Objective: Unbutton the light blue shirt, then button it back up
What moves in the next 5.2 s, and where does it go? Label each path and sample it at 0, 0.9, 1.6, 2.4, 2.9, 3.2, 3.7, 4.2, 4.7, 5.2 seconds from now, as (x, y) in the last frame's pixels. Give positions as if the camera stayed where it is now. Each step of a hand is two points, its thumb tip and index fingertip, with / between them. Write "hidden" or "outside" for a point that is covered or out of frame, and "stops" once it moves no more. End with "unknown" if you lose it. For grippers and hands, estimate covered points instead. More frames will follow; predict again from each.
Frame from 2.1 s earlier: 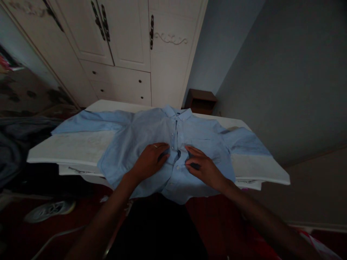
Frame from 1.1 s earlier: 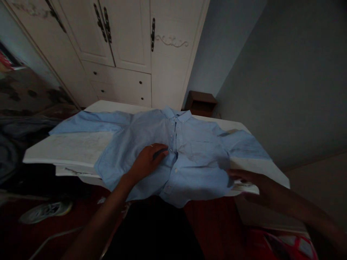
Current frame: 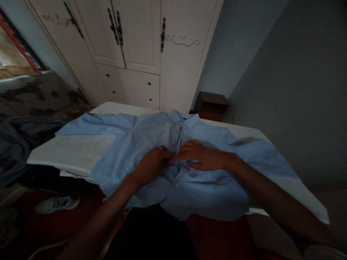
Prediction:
left hand: (171, 159)/(175, 162) (177, 155)/(180, 155) (176, 153)/(181, 156) (178, 155)/(180, 157) (184, 170)/(182, 154) (178, 161)/(180, 155) (176, 159)/(178, 155) (175, 159)/(177, 159) (178, 159)/(177, 160) (179, 160)/(179, 157)
right hand: (187, 164)/(173, 164) (183, 157)/(180, 155) (184, 157)/(178, 159) (185, 160)/(181, 160) (184, 160)/(182, 159) (184, 158)/(180, 158) (183, 155)/(181, 157) (184, 152)/(186, 153) (184, 160)/(183, 162) (181, 159)/(182, 161)

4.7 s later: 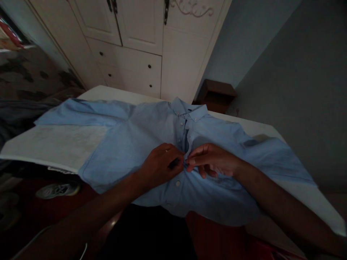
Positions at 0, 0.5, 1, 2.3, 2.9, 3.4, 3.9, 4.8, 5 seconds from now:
light blue button-up shirt: (183, 162) (183, 163) (182, 163) (181, 159) (178, 159) (178, 159) (178, 161) (174, 177) (176, 181)
left hand: (182, 161)/(182, 162) (184, 162)/(184, 159) (183, 159)/(184, 147) (180, 160)/(180, 152) (139, 183)/(131, 154) (102, 194)/(95, 184) (101, 200)/(99, 192) (56, 235)/(71, 227) (79, 224)/(80, 233)
right hand: (190, 163)/(188, 164) (187, 161)/(187, 163) (185, 162)/(186, 164) (190, 153)/(188, 155) (204, 188)/(196, 170) (261, 224)/(258, 221) (235, 228)/(233, 218) (236, 247)/(227, 231) (241, 254)/(233, 241)

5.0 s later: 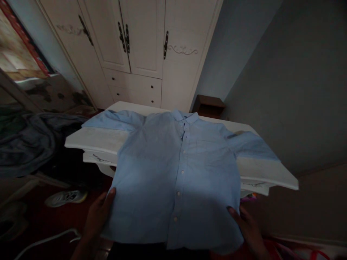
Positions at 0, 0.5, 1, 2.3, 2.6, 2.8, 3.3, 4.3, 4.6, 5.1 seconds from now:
light blue button-up shirt: (180, 167) (181, 155) stops
left hand: (116, 189)/(113, 201) (138, 175)/(133, 171) (142, 166)/(141, 166) unknown
right hand: (230, 207)/(226, 206) (240, 184)/(243, 187) (224, 165)/(228, 167) (194, 140)/(192, 138) (188, 136)/(186, 134) (187, 133)/(184, 130) (189, 137)/(185, 140) (188, 137)/(187, 138) stops

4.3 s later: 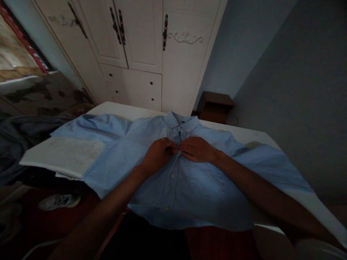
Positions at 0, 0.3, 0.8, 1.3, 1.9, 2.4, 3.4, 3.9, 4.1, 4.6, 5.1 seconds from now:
left hand: (172, 150)/(178, 153) (175, 151)/(178, 151) (176, 152)/(179, 152) (174, 150)/(179, 150) (178, 159)/(176, 147) (174, 155)/(176, 150) (174, 153)/(174, 152) (173, 154)/(175, 153) (174, 154)/(175, 153) (174, 152)/(173, 145) (173, 153)/(172, 148)

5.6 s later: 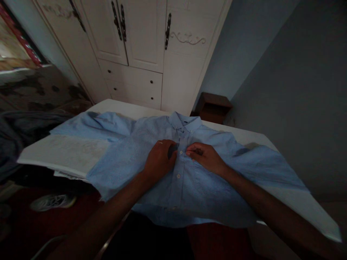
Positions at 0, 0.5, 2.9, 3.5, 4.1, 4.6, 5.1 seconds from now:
light blue button-up shirt: (177, 172) (178, 174) (176, 205) (176, 182) (178, 180) stops
left hand: (175, 151)/(176, 145) (153, 182)/(151, 155) (115, 191)/(121, 181) (176, 150)/(177, 152) (180, 146)/(182, 150) stops
right hand: (187, 153)/(186, 154) (225, 192)/(223, 169) outside/(231, 236) (186, 150)/(177, 150) (184, 149)/(183, 151) stops

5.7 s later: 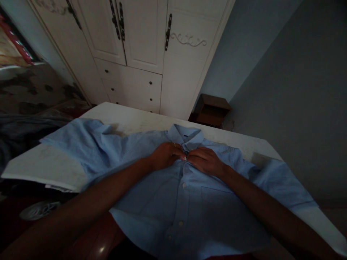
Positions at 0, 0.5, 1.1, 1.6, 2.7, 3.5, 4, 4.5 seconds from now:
left hand: (184, 157)/(187, 160) (185, 159)/(187, 162) (186, 169)/(189, 161) (184, 161)/(188, 161) (186, 166)/(186, 164) (184, 158)/(188, 154) (182, 156)/(184, 157) (182, 155)/(184, 155)

